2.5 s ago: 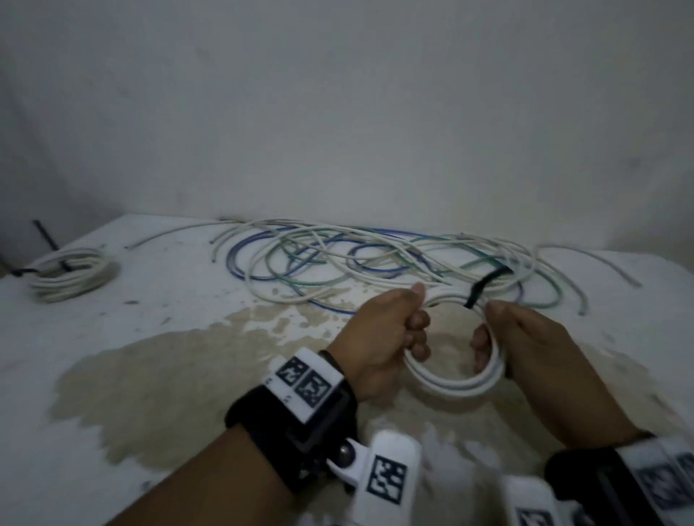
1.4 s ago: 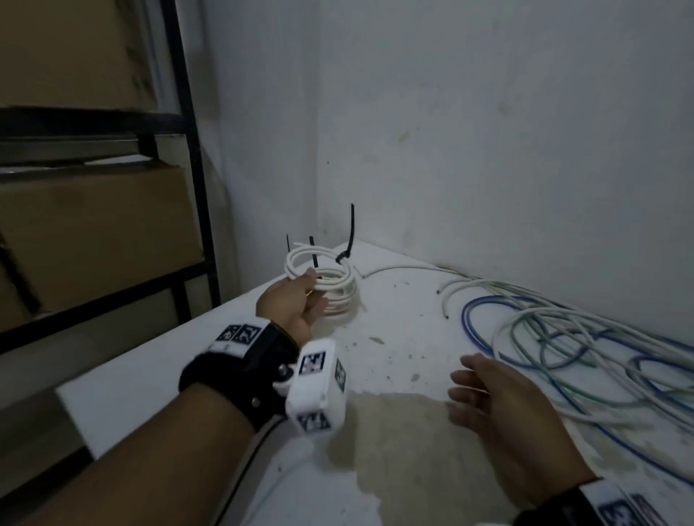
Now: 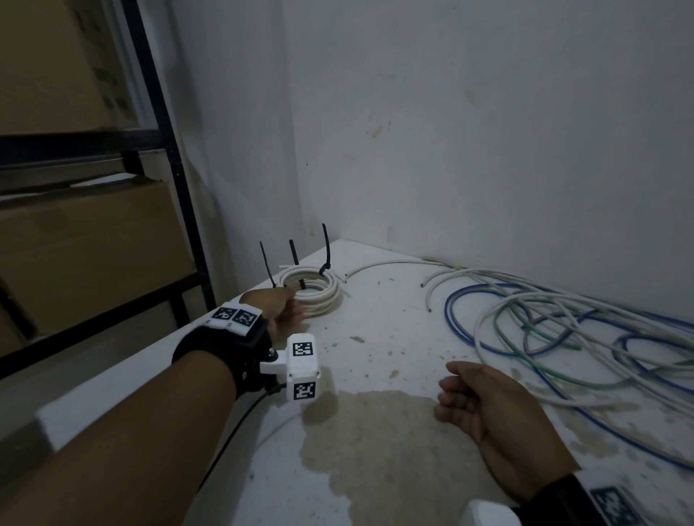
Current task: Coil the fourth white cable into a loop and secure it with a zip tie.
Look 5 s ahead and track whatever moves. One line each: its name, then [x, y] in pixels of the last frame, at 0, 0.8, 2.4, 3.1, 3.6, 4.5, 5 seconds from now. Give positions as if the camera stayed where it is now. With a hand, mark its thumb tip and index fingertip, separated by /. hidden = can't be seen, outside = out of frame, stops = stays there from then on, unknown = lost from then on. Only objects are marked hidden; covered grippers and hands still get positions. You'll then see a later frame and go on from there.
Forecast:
white cable: [575, 342] [593, 356] [622, 326] outside [591, 362] [645, 343] [584, 345]
left hand: [297, 289]/[299, 300] [577, 372]/[570, 365] [471, 154]/[442, 171] outside [674, 327]/outside outside outside
right hand: [453, 367]/[441, 368] outside outside outside outside outside outside

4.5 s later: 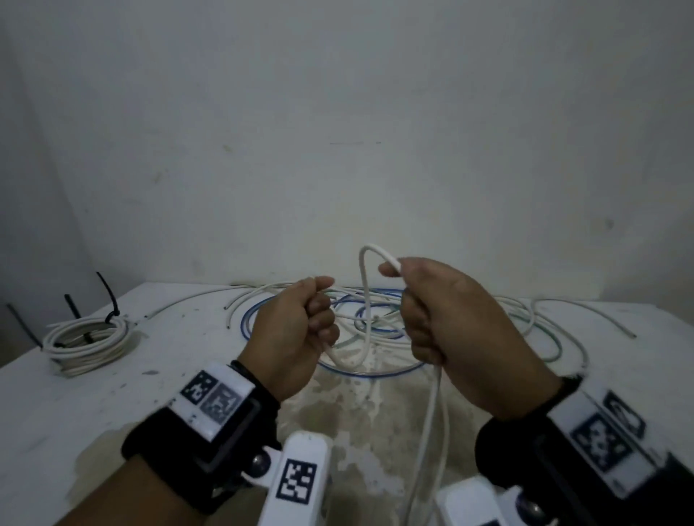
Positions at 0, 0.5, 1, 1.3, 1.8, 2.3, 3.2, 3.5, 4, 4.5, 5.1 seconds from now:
white cable: [367, 309] [334, 322] [268, 256] [213, 238] [223, 257] [225, 271] [293, 271] [279, 276] [284, 275] [290, 279] [331, 325]
left hand: [313, 281]/[332, 283] [321, 277]/[342, 275] [202, 192]/[197, 180] [115, 168]/[104, 155] [143, 168]/[158, 181] [158, 191]/[169, 210] [284, 289]/[298, 322] [300, 282]/[310, 312] [317, 281]/[343, 260] [317, 288]/[338, 276] [310, 274]/[321, 276]
right hand: [403, 261]/[381, 276] [347, 331]/[334, 333] [385, 325]/[386, 369] [384, 347]/[386, 376] [400, 316]/[407, 291] [305, 348]/[309, 379] [354, 221]/[346, 233] [321, 246]/[302, 261] [323, 260]/[303, 248] [316, 279]/[301, 255] [346, 275]/[331, 297]

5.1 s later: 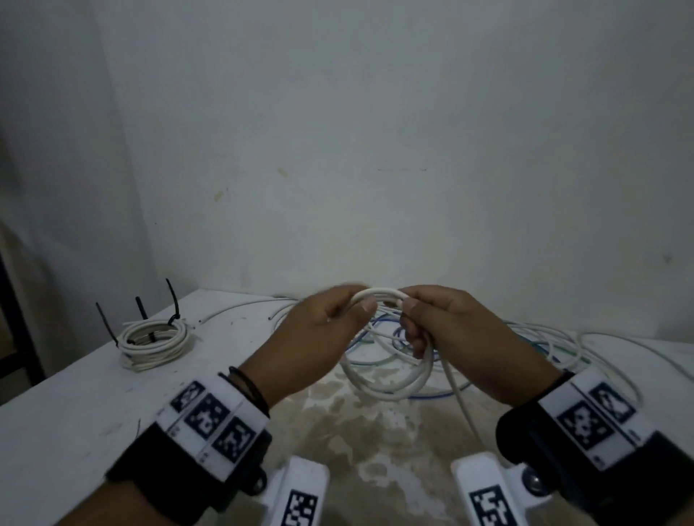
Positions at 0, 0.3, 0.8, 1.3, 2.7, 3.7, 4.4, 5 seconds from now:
white cable: [386, 344] [395, 362] [393, 381] [397, 390] [458, 289] [442, 323] [428, 350] [425, 388]
left hand: [369, 295]/[378, 298] [370, 308]/[379, 339] [392, 317]/[385, 344] [397, 316]/[399, 344] [345, 274]/[341, 269] [350, 288]/[369, 287] [386, 308]/[418, 304] [428, 317]/[442, 335]
right hand: [401, 298]/[387, 318] [400, 311]/[383, 305] [387, 326]/[388, 348] [392, 330]/[410, 363] [503, 289]/[489, 310] [487, 310]/[467, 327] [452, 311]/[431, 320] [438, 335]/[449, 367]

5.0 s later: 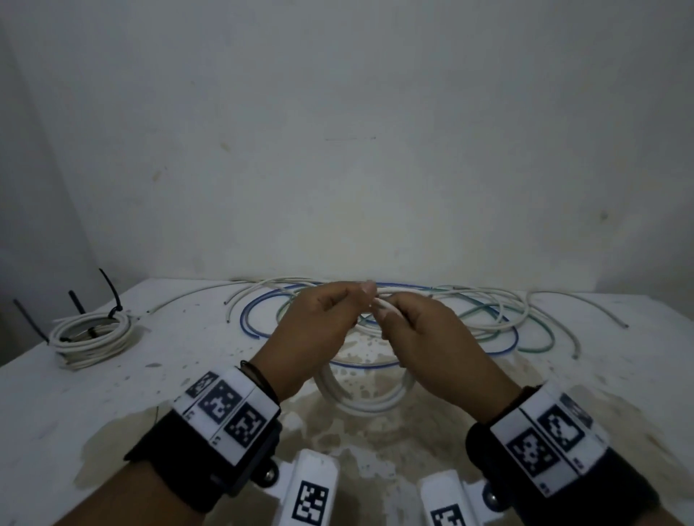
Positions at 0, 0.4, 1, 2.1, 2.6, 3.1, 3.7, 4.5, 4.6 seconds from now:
white cable: [365, 356] [371, 350] [412, 368] [525, 438] [561, 471] [539, 455] [506, 422] [447, 400] [444, 397]
black zip tie: hidden hidden hidden hidden hidden outside [609, 349] [424, 337] [413, 334]
left hand: [367, 285]/[382, 302] [375, 284]/[384, 299] [375, 307]/[386, 337] [497, 352]/[508, 376] [510, 395]/[526, 410] [488, 393]/[510, 399] [455, 371]/[473, 375] [422, 357]/[440, 355] [420, 354]/[431, 353]
right hand: [378, 302]/[387, 333] [393, 266]/[382, 249] [426, 311]/[405, 311] [517, 366]/[516, 372] [688, 392]/[672, 397] outside [631, 396]/[649, 415] [459, 396]/[458, 402] [448, 381]/[438, 384]

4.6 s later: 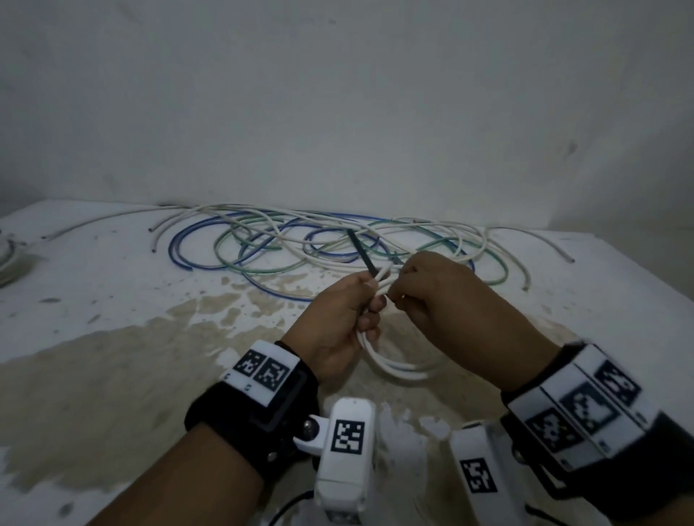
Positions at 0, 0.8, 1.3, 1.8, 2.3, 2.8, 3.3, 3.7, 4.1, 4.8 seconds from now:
white cable: [398, 329] [385, 340] [389, 362] [393, 363] [395, 365] [402, 369] [406, 368] [406, 362] stops
black zip tie: [369, 261] [363, 266] [388, 289] [392, 292] [393, 299] [401, 313] [413, 302] [414, 296] [419, 297] [425, 289]
left hand: [375, 284]/[388, 282] [368, 279]/[374, 249] [377, 290]/[391, 288] [375, 293]/[387, 285] [382, 298]/[395, 292] [391, 295]/[415, 292] [399, 295]/[413, 304] [403, 287]/[411, 298] [404, 288]/[413, 296] [407, 288]/[418, 287]
right hand: [404, 312]/[393, 315] [378, 288]/[379, 272] [397, 278]/[397, 254] [406, 274]/[400, 261] [402, 286]/[391, 280] [396, 287]/[396, 288] [406, 281]/[404, 288] [418, 274]/[414, 276] [419, 274]/[418, 279] [417, 279]/[409, 285]

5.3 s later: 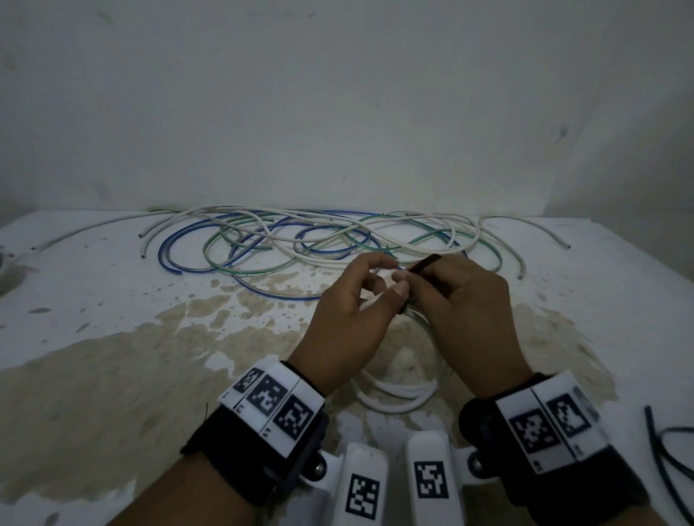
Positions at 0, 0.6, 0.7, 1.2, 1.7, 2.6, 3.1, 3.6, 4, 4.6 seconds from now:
white cable: [397, 357] [396, 350] [396, 347] [399, 354] [385, 314] [336, 271] [76, 273] outside outside outside
black zip tie: [418, 270] [411, 272] [407, 278] [413, 277] [360, 245] [354, 191] [102, 195] [56, 263] [16, 229] [5, 230]
left hand: [409, 278]/[407, 272] [393, 291]/[399, 288] [389, 292]/[395, 292] [406, 291]/[416, 282] [342, 242]/[358, 247] [277, 255]/[301, 266] [16, 286]/[44, 280] outside outside outside
right hand: [404, 270]/[401, 285] [415, 257]/[411, 274] [407, 271]/[409, 276] [409, 274]/[406, 281] [396, 276]/[400, 253] [377, 268]/[357, 282] [136, 269]/[122, 279] [7, 275]/[15, 268] outside outside

